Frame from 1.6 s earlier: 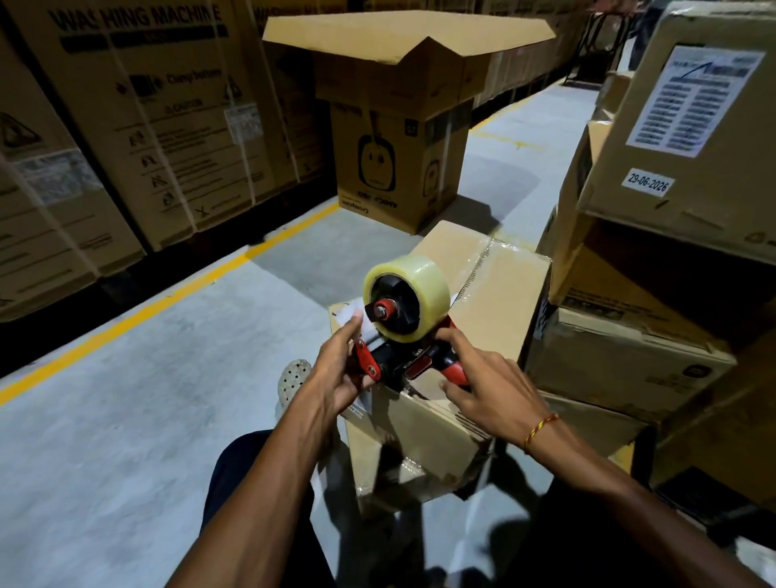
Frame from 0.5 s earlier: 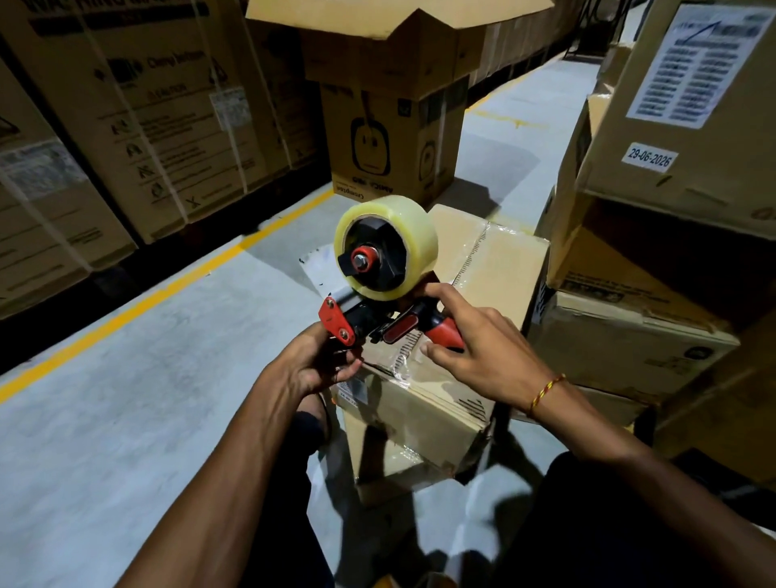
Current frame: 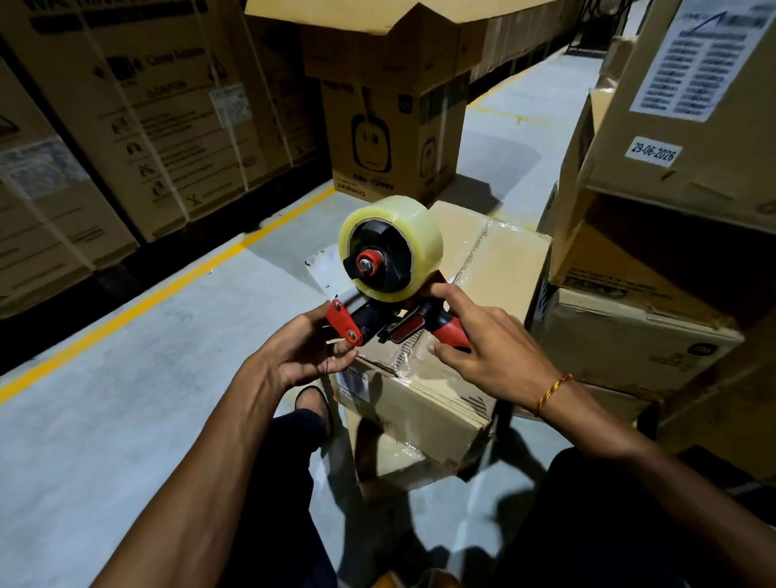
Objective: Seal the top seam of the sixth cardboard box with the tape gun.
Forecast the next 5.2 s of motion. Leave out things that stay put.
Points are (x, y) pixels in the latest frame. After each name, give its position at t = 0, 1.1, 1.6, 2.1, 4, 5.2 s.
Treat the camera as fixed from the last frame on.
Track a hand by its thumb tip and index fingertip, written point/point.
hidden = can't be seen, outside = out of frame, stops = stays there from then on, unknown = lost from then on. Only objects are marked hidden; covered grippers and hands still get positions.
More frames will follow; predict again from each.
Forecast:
red and black tape gun with clear tape roll: (390, 286) (401, 285) (411, 331) (409, 341) (364, 316) (393, 334)
left hand: (345, 309)/(356, 325) (305, 322)/(306, 330) (310, 329)/(317, 337) (320, 325)/(322, 342) (315, 309)/(315, 303) (375, 353)/(348, 333)
right hand: (428, 341)/(426, 288) (449, 336)/(437, 282) (446, 375)/(442, 327) (450, 388)/(441, 341) (419, 349)/(388, 310) (460, 363)/(418, 327)

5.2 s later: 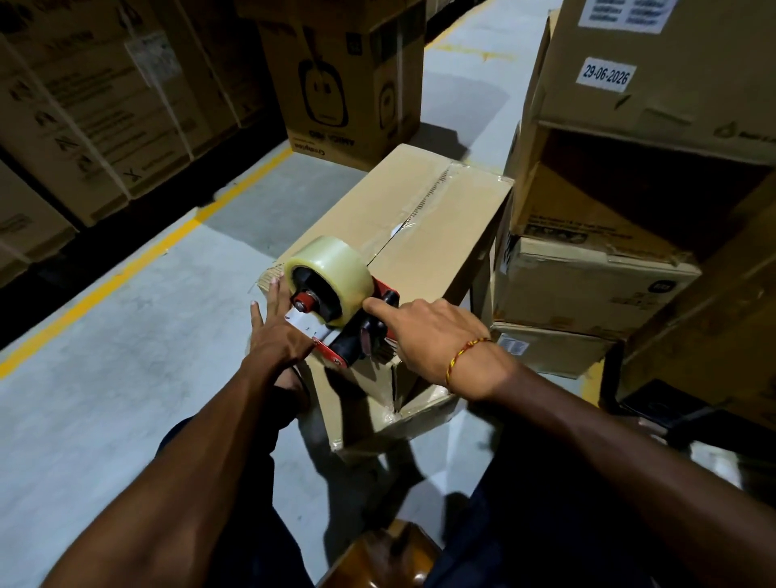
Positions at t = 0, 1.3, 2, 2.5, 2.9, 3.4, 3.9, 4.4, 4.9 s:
red and black tape gun with clear tape roll: (339, 306) (400, 347) (406, 352) (420, 339) (449, 272) (384, 246) (372, 229) (377, 240) (377, 240)
left hand: (331, 325)/(305, 306) (353, 336)/(320, 294) (369, 260)/(378, 304) (366, 279)/(376, 303) (419, 356)/(384, 330) (370, 356)/(346, 332) (374, 354)/(347, 336) (330, 350)/(333, 362) (345, 375)/(343, 373)
right hand: (413, 328)/(366, 295) (474, 367)/(426, 325) (477, 375)/(433, 335) (490, 359)/(450, 322) (500, 293)/(477, 256) (441, 282)/(406, 250) (418, 273)/(392, 247) (363, 354)/(350, 346) (351, 357)/(349, 350)

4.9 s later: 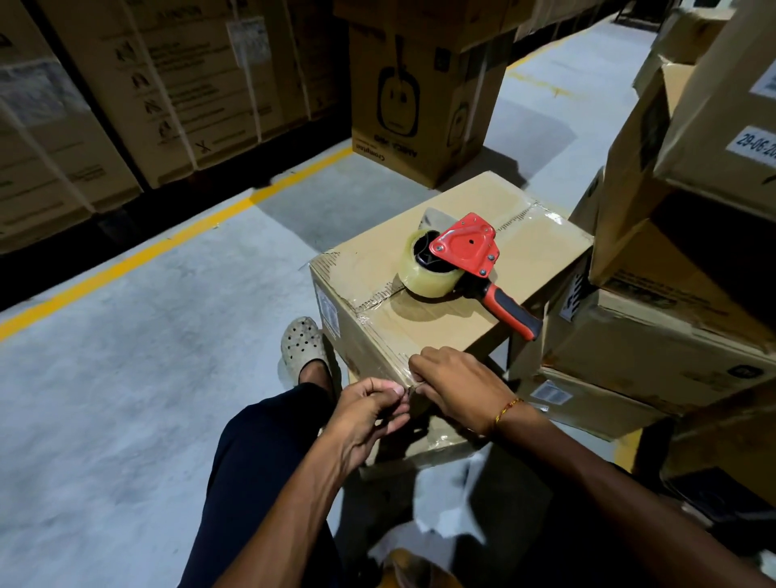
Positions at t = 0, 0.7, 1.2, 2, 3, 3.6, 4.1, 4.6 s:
tan cardboard box with taped top seam: (443, 291) (443, 291) (443, 291) (443, 291) (451, 280) (437, 304) (443, 323) (419, 313)
left hand: (403, 396)/(401, 393) (389, 392)/(383, 391) (369, 346)/(373, 355) (385, 336)/(350, 309) (319, 253)/(322, 272) (313, 315)/(312, 333) (361, 345)/(351, 361) (358, 347)/(346, 341)
right hand: (416, 380)/(415, 373) (411, 391)/(402, 362) (378, 348)/(389, 347) (387, 330)/(405, 339) (375, 357)/(391, 342) (435, 401)/(445, 385) (530, 370)/(534, 367) (526, 329)/(519, 325)

